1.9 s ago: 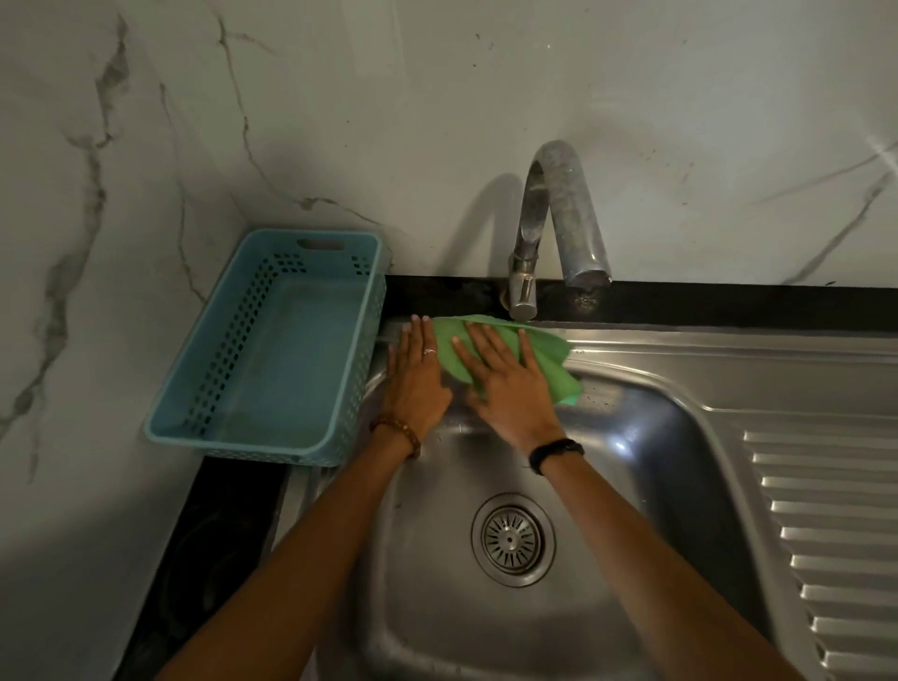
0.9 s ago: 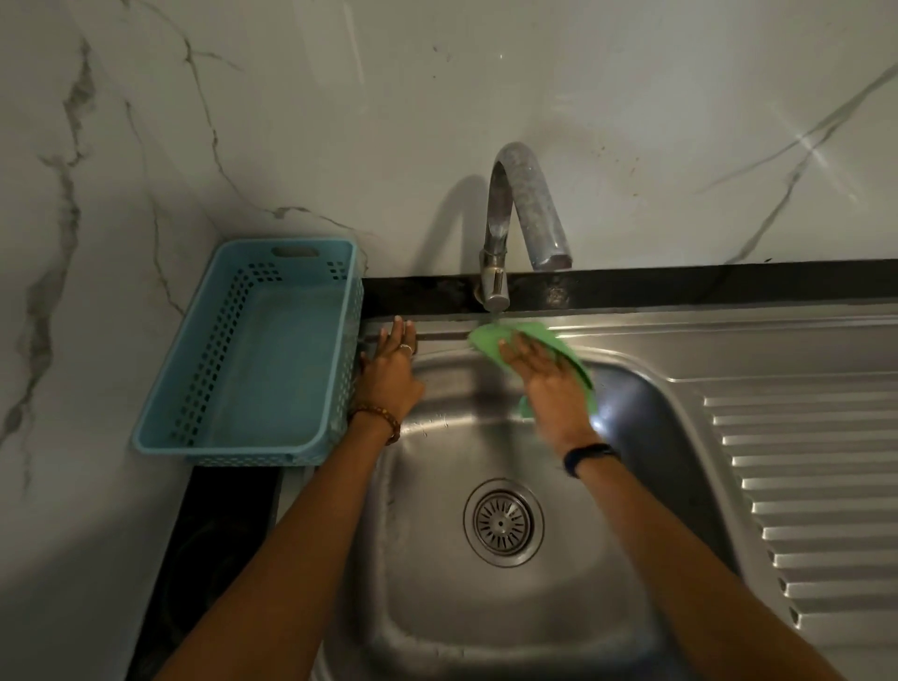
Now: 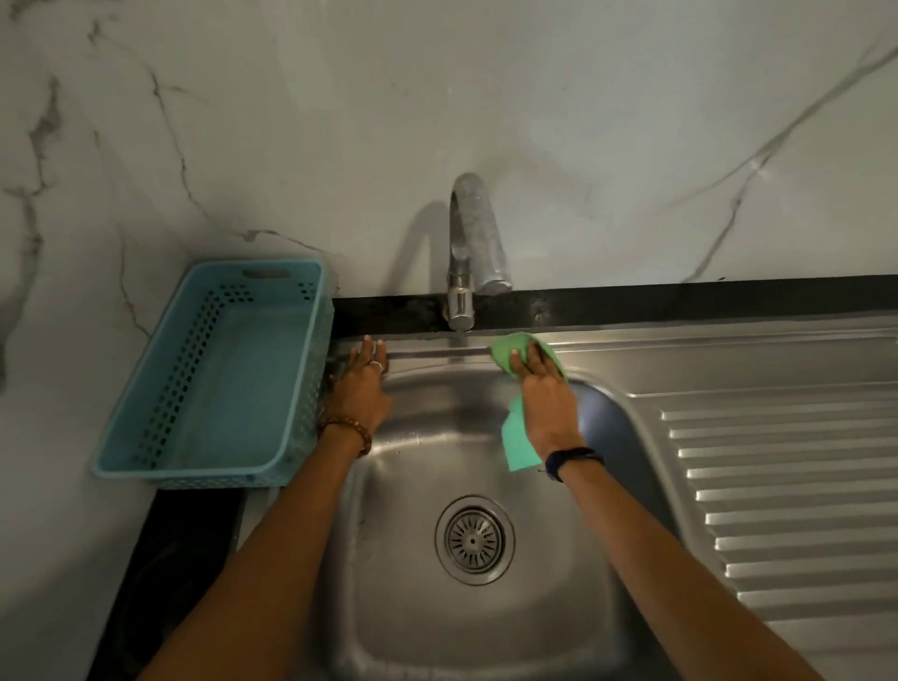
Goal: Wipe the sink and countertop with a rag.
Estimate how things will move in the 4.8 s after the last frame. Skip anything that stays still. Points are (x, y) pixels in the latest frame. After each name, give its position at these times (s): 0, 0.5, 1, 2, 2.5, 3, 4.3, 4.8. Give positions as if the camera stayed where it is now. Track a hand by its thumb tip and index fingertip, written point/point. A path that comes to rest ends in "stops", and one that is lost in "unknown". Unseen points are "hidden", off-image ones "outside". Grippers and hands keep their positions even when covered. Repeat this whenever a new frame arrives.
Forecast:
green cleaning rag: (526, 393) (705, 363) (849, 383) (553, 362) (720, 363) (581, 360) (771, 356) outside
left hand: (376, 394)/(376, 336) (464, 404)/(466, 345) (531, 408)/(527, 356) (503, 351)/(503, 312) (508, 355)/(506, 323) (504, 352)/(505, 319) (706, 411)/(669, 342) (860, 438)/(813, 371)
right hand: (528, 386)/(520, 336) (790, 321)/(757, 312) (809, 433)/(789, 430) (517, 380)/(511, 335) (712, 363)/(712, 351) (560, 380)/(566, 341) (774, 371)/(750, 344) outside

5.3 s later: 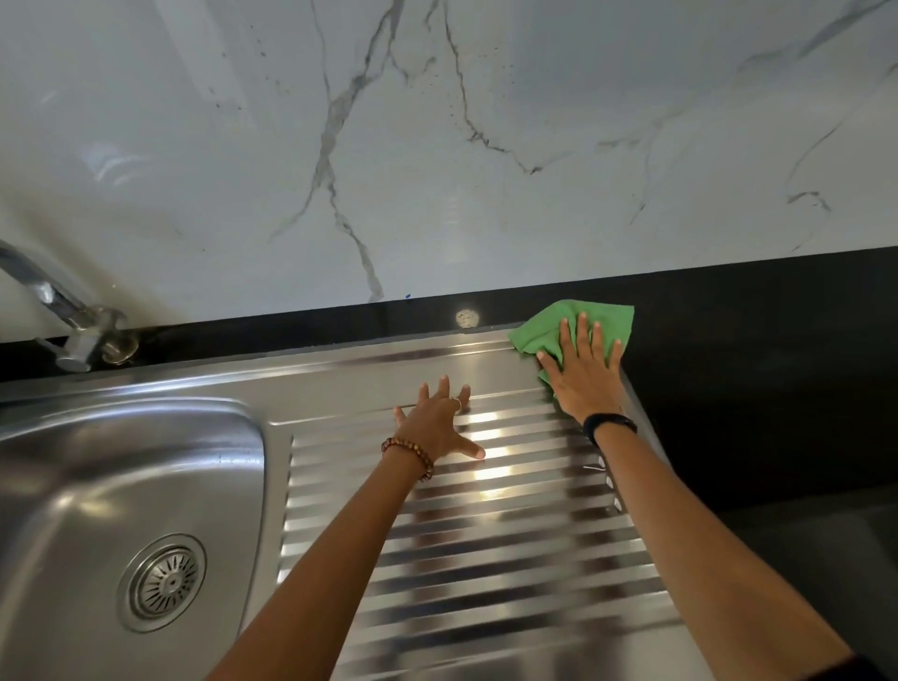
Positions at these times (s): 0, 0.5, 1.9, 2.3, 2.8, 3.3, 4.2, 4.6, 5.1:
green cleaning rag: (575, 343) (592, 414) (277, 444) (431, 423) (579, 434) (575, 431) (277, 470) (394, 471) (603, 471)
left hand: (483, 446)/(468, 383) (484, 447)/(469, 384) (336, 520)/(230, 471) (434, 513)/(378, 447) (474, 521)/(451, 453) (449, 519)/(423, 445) (299, 576)/(258, 521) (407, 579)/(378, 514) (522, 598)/(483, 515)
right hand: (546, 354)/(568, 319) (570, 429)/(587, 394) (272, 480)/(259, 443) (426, 451)/(426, 409) (570, 455)/(586, 414) (567, 441)/(576, 411) (274, 498)/(265, 467) (394, 498)/(388, 458) (596, 496)/(604, 452)

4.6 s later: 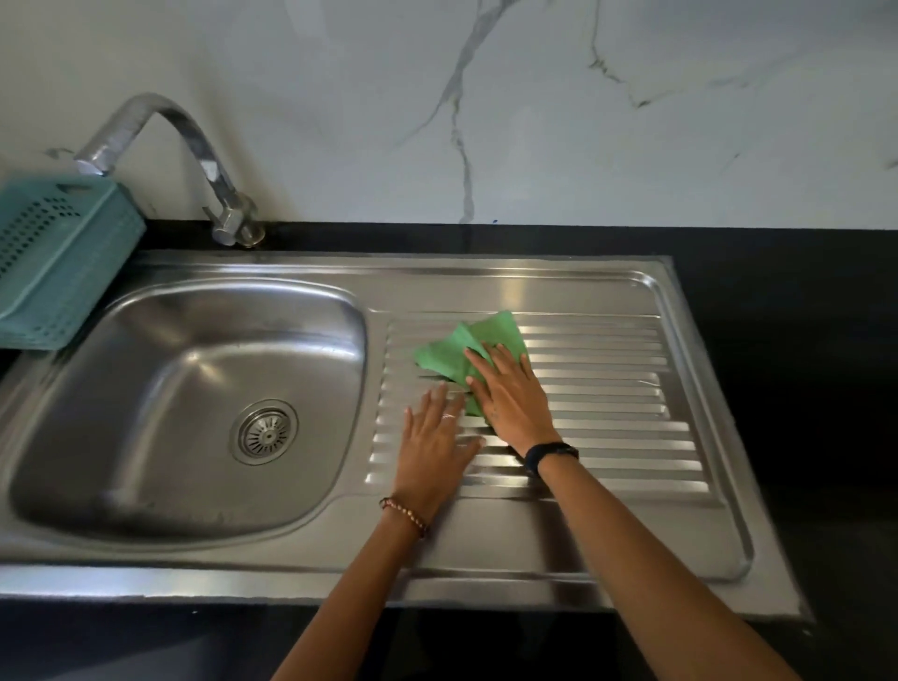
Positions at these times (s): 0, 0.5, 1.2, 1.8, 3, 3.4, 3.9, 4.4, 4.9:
green cleaning rag: (474, 357) (657, 380) (650, 374) (541, 385) (577, 406) (658, 433) (640, 428) (440, 435) (399, 436)
left hand: (482, 432)/(461, 383) (573, 464)/(547, 401) (471, 452)/(440, 391) (408, 463)/(356, 410) (588, 514)/(537, 432) (611, 536)/(585, 455) (548, 522)/(532, 449) (401, 525)/(338, 450) (409, 532)/(354, 461)
right hand: (473, 376)/(469, 347) (648, 398)/(660, 366) (635, 361)/(634, 351) (498, 364)/(540, 328) (547, 401)/(542, 365) (642, 426)/(652, 390) (620, 411)/(647, 385) (405, 415)/(433, 386) (368, 448)/(358, 419)

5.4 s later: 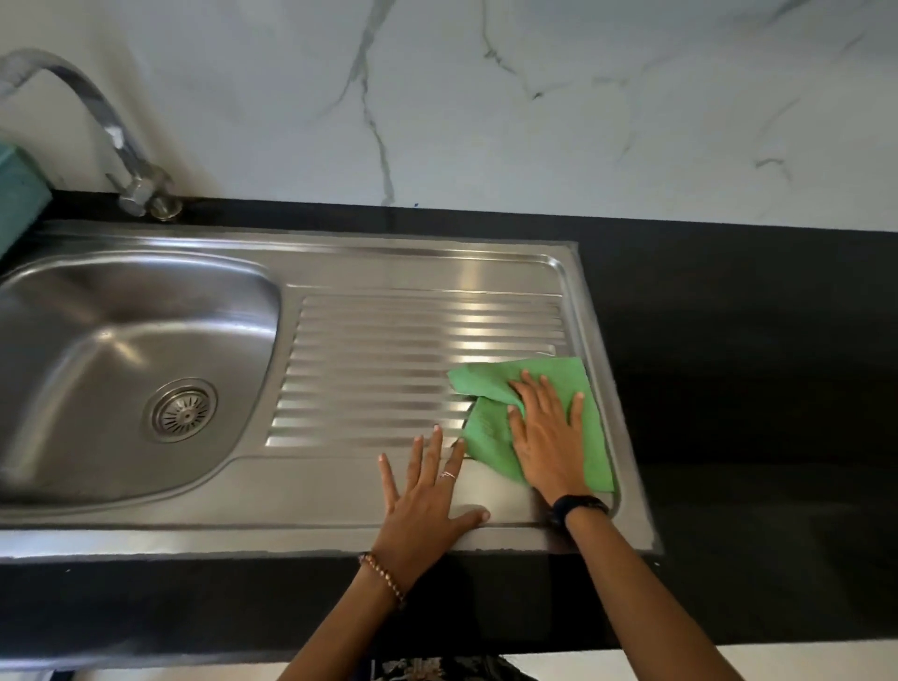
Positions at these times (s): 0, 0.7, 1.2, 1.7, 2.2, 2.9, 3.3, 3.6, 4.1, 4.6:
green cleaning rag: (533, 420) (562, 381) (558, 467) (379, 425) (301, 441) (577, 474) (466, 503) (304, 453) (396, 498) (581, 513)
left hand: (489, 505)/(458, 428) (488, 503)/(475, 436) (450, 497)/(421, 426) (311, 496)/(238, 439) (292, 503)/(217, 458) (442, 501)/(432, 445) (342, 514)/(300, 449) (266, 544)/(191, 474) (343, 539)/(278, 462) (361, 529)/(346, 472)
right hand: (513, 407)/(513, 379) (545, 372)/(570, 343) (543, 462)/(560, 422) (338, 420)/(344, 377) (265, 467)/(249, 425) (575, 490)/(589, 447) (433, 507)/(432, 453) (257, 471)/(256, 426) (364, 527)/(337, 485) (562, 536)/(550, 484)

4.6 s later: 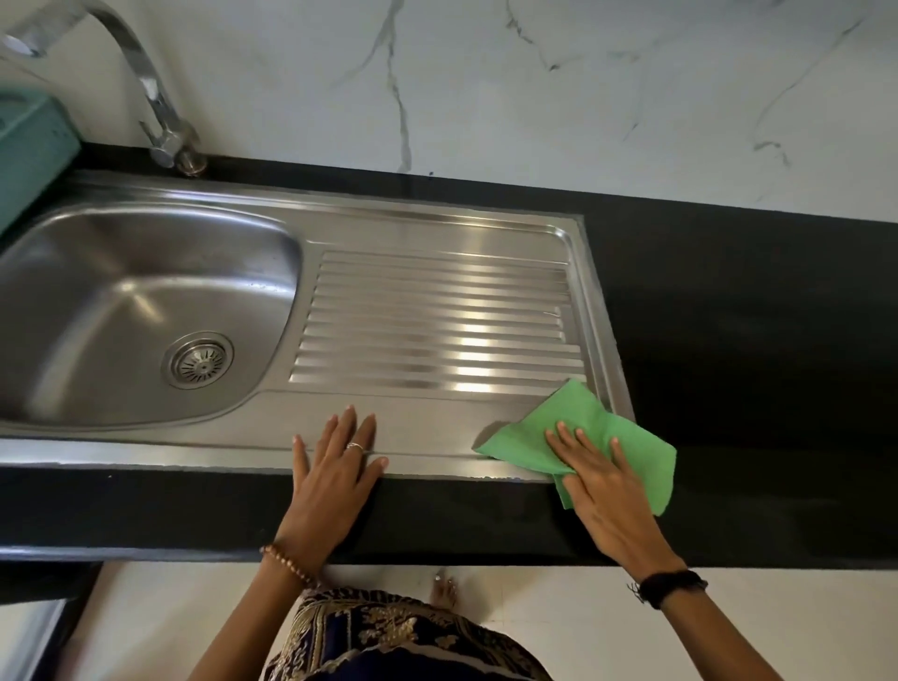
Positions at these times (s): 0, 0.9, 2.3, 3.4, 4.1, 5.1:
green cleaning rag: (582, 447) (219, 397) (109, 421) outside outside (78, 198)
teal plastic basket: (29, 149) (29, 149) (29, 149) (29, 149) (29, 149) outside
left hand: (380, 454)/(366, 404) (109, 442)/(94, 399) outside outside outside outside
right hand: (563, 467)/(554, 421) (171, 435)/(160, 400) (90, 446)/(48, 427) outside outside (65, 221)/(46, 178)

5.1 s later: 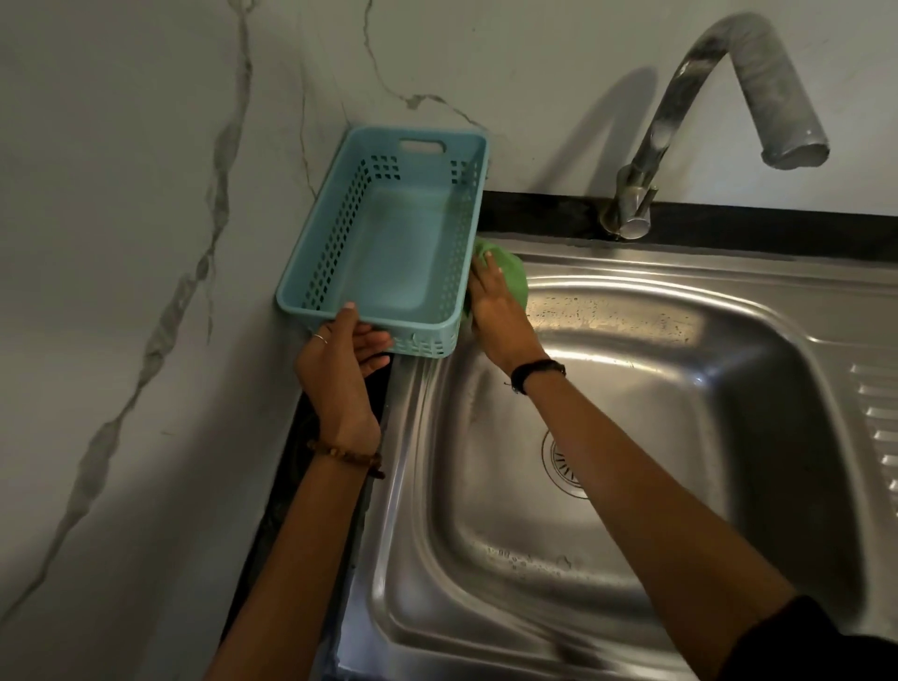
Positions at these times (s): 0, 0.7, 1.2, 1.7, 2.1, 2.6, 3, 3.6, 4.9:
green cleaning rag: (500, 278) (585, 291) (806, 394) (797, 614) (606, 620) (433, 494) (474, 349) (552, 472) (665, 569)
left hand: (349, 301)/(366, 319) (460, 416)/(454, 372) (468, 472)/(462, 415) (459, 502)/(453, 453) (420, 489)/(436, 447) (397, 480)/(401, 424) (406, 476)/(400, 421) (445, 437)/(523, 449) (584, 526)/(595, 490)
right hand: (481, 307)/(466, 254) (607, 321)/(569, 278) (785, 434)/(785, 397) (779, 652)/(778, 626) (598, 633)/(591, 615) (438, 446)/(433, 460) (493, 333)/(470, 332) (656, 453)/(585, 431) (776, 536)/(701, 502)

